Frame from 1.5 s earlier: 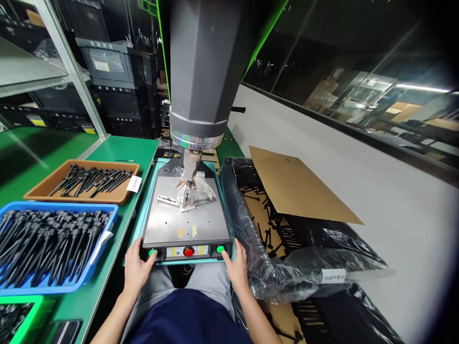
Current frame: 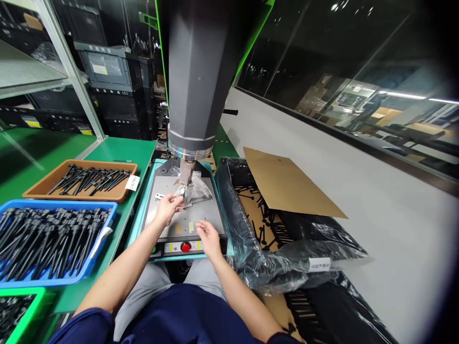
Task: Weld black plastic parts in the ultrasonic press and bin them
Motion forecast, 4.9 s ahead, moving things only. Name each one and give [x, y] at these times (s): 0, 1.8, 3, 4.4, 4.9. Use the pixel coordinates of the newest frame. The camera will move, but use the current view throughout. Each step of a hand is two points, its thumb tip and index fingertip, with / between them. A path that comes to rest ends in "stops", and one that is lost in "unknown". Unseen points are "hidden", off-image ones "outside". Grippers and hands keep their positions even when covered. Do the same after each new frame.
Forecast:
clear plastic film: [194, 190] [182, 187] [188, 194] stops
black plastic rod with head: [185, 194] [183, 209] [134, 232] hidden hidden
left hand: [185, 197]/[180, 196] [175, 192]/[173, 193] [135, 237]/[135, 236] outside [12, 298]/[2, 308]
right hand: [197, 227]/[199, 222] [182, 194]/[186, 195] [170, 228]/[175, 214] unknown

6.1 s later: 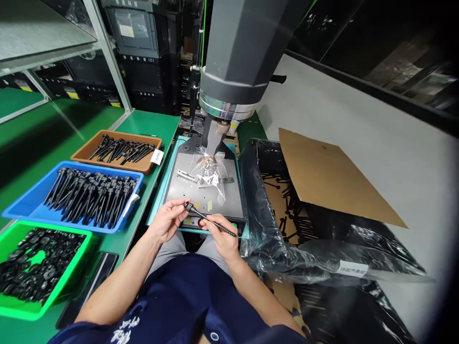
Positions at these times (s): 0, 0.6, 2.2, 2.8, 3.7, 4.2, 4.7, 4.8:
black plastic rod with head: [211, 222] [208, 222] [210, 202] [221, 172] [213, 165] stops
left hand: [184, 207]/[183, 203] [190, 204]/[192, 200] [199, 172]/[192, 168] [211, 177]/[207, 172] stops
right hand: [209, 224]/[206, 219] [207, 228]/[202, 222] [205, 183]/[204, 179] [215, 168]/[215, 162] [208, 159]/[209, 156] [213, 158]/[209, 155] [216, 154]/[212, 153] [217, 153]/[212, 151]

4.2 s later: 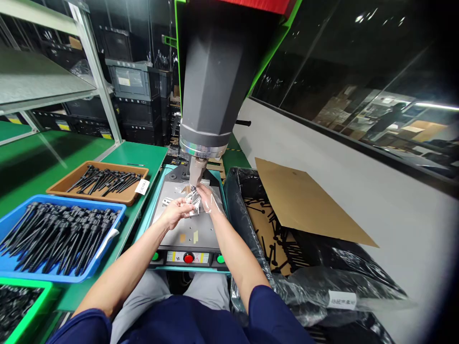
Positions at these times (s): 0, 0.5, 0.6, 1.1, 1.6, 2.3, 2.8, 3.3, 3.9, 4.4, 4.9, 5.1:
clear plastic film: [192, 200] [196, 200] [196, 199] [193, 198] [196, 198] [199, 198] [199, 198] [199, 198] [198, 199] [203, 202] [193, 198] [192, 196]
black plastic rod with head: [195, 196] [195, 196] [195, 196] [193, 200] [193, 200] [193, 200] [193, 200] [193, 200] [193, 200] [193, 200] [192, 205] [193, 213]
left hand: [194, 206]/[191, 203] [195, 207]/[191, 203] [196, 206]/[191, 203] [199, 206]/[195, 202] [199, 206]/[196, 204] [154, 249]/[146, 233] [153, 250]/[147, 236] [178, 216]/[176, 211] [191, 205]/[186, 207] [193, 203]/[187, 204] [186, 197]/[182, 198] [184, 199]/[180, 201]
right hand: [197, 188]/[193, 185] [200, 184]/[196, 183] [200, 182]/[197, 180] [200, 193]/[199, 189] [199, 223]/[198, 214] [222, 255]/[231, 241] [223, 260]/[230, 242] [223, 259]/[230, 243] [184, 221]/[181, 215] [197, 195]/[200, 187] [193, 188]/[193, 185] [191, 195]/[195, 194]

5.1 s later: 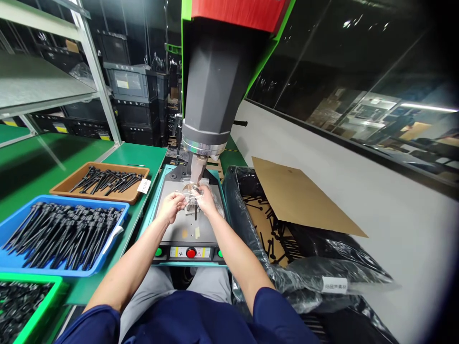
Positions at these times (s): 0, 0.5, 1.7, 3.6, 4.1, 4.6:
black plastic rod with head: [196, 207] [190, 229] [92, 241] hidden hidden hidden
left hand: [187, 195]/[182, 197] [184, 202]/[180, 203] [113, 230]/[114, 228] unknown
right hand: [193, 191]/[197, 191] [188, 210]/[192, 213] [176, 229]/[180, 218] unknown

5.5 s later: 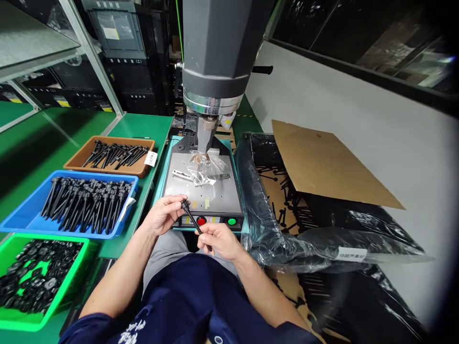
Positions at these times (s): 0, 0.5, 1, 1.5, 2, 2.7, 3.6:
black plastic rod with head: [196, 225] [200, 227] [201, 196] [209, 173] [205, 167] [204, 168] [200, 171]
small black plastic cap: [184, 203] [194, 205] [198, 186] hidden hidden hidden hidden
left hand: [182, 204]/[181, 200] [193, 205]/[192, 202] [191, 168]/[186, 161] [195, 164]/[193, 160] [192, 158]/[190, 153] [191, 159]/[189, 154] [196, 157]/[189, 149]
right hand: [198, 236]/[195, 235] [196, 220]/[192, 218] [197, 188]/[196, 188] [207, 165]/[207, 160] [199, 157]/[201, 153] [204, 158]/[204, 151] [213, 168]/[211, 161]

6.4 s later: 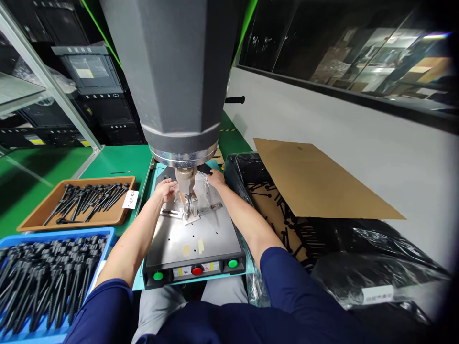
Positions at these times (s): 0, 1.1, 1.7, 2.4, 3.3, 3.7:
clear plastic film: [194, 194] [188, 211] [191, 208] stops
left hand: [178, 178]/[172, 178] [182, 213]/[173, 202] [177, 216]/[170, 208] [156, 275]/[148, 255] [169, 237]/[166, 227] [181, 208]/[180, 211]
right hand: [209, 174]/[209, 170] [204, 211]/[200, 205] [204, 228]/[210, 211] [232, 263]/[237, 245] [232, 263]/[238, 245] [222, 257]/[221, 247]

